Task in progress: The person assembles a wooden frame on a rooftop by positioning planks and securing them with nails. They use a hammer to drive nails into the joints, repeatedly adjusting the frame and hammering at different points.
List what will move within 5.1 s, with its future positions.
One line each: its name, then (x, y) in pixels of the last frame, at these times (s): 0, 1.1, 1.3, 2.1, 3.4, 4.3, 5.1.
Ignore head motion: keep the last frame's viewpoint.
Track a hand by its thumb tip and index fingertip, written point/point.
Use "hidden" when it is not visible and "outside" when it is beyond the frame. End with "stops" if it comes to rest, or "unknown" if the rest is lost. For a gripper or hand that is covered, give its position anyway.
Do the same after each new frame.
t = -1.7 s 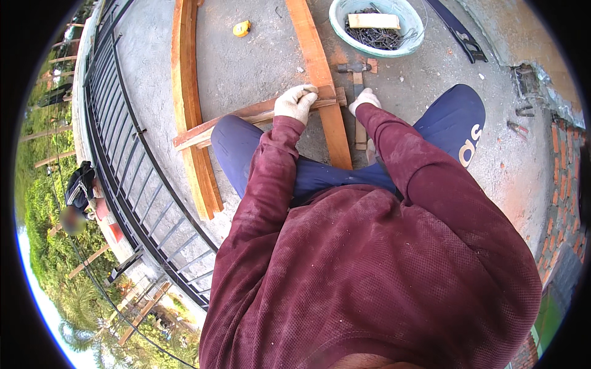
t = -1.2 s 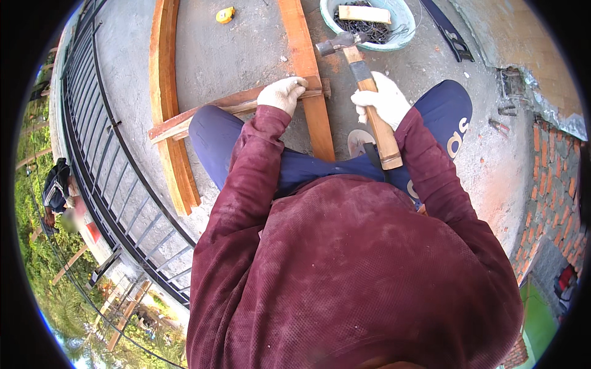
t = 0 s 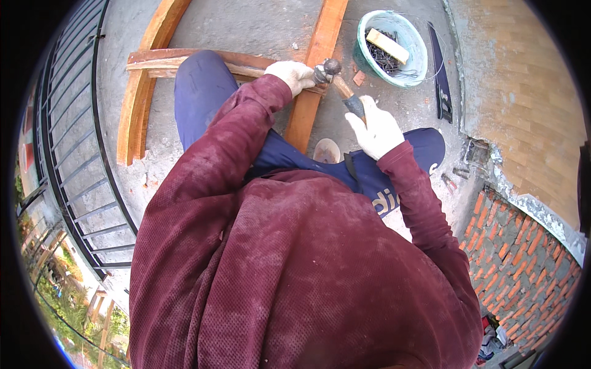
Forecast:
ball-peen hammer with wooden handle: (350, 100) (393, 114) (348, 106) (432, 89) (434, 44) (510, 126) (349, 122)
wooden plank frame: (231, 62) (262, 69) (268, 63) (272, 68) (272, 66) (272, 67) (261, 57)
left hand: (311, 85)/(314, 79) (241, 39)/(228, 50) (242, 36)/(228, 45) (238, 33)/(225, 42) stops
right hand: (351, 115)/(363, 97) (360, 123)/(379, 112) (344, 127)/(357, 115) (395, 104)/(403, 94) (390, 79)/(398, 60) (396, 94)/(396, 88) (352, 146)/(353, 142)

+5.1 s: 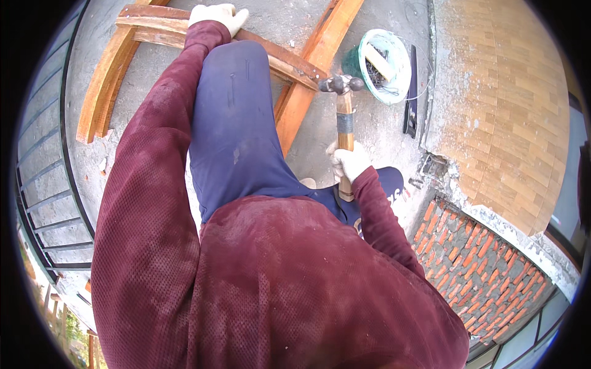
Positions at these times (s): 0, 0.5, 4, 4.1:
ball-peen hammer with wooden handle: (344, 125) (539, 188) (344, 107) (358, 106)
left hand: (242, 12)/(227, 18) (241, 13)/(227, 15) (233, 8)/(222, 14) (231, 9)/(220, 15)
right hand: (345, 148)/(345, 144) (460, 126)/(470, 111) (324, 165)/(321, 157) (336, 158)/(335, 146)

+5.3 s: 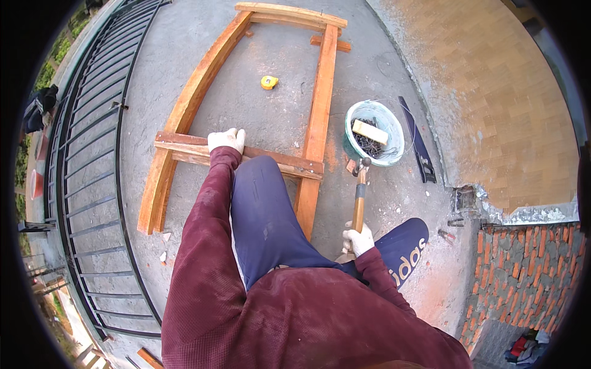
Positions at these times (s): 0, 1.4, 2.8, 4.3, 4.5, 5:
ball-peen hammer with wooden handle: (360, 192) (358, 203) (372, 195) (365, 203) stops
wooden plank frame: (249, 153) (265, 161) (274, 155) (291, 170) (291, 171) (258, 140)
left hand: (244, 130)/(236, 137) (269, 144)/(252, 150) (293, 147)/(276, 146) (249, 137)/(237, 150) (247, 139)/(236, 145) (247, 141)/(238, 150)
right hand: (347, 234)/(349, 224) (363, 221)/(365, 209) (377, 233)/(379, 226) (376, 210)/(379, 202) (372, 208)/(377, 201) (382, 186)/(384, 181)

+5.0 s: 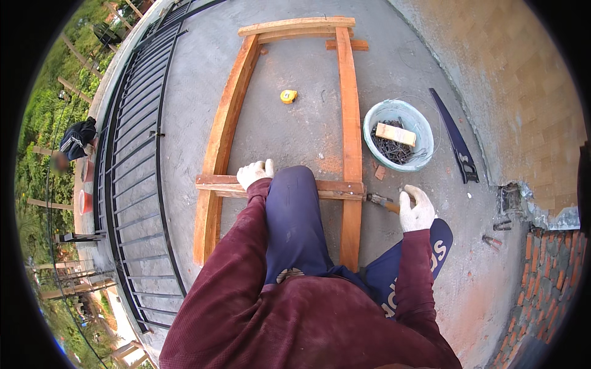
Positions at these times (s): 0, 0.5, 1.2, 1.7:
ball-peen hammer with wooden handle: (392, 207) (392, 207) (387, 216) (415, 209)
wooden plank frame: (282, 157) (289, 140) (291, 136) (317, 156)
left hand: (268, 160)/(262, 168) (274, 154)/(268, 161) (268, 160)/(261, 169) (238, 114)/(231, 87)
right hand: (404, 195)/(408, 189) (413, 183)/(411, 179) (391, 231)/(392, 214) (410, 224)/(407, 213)

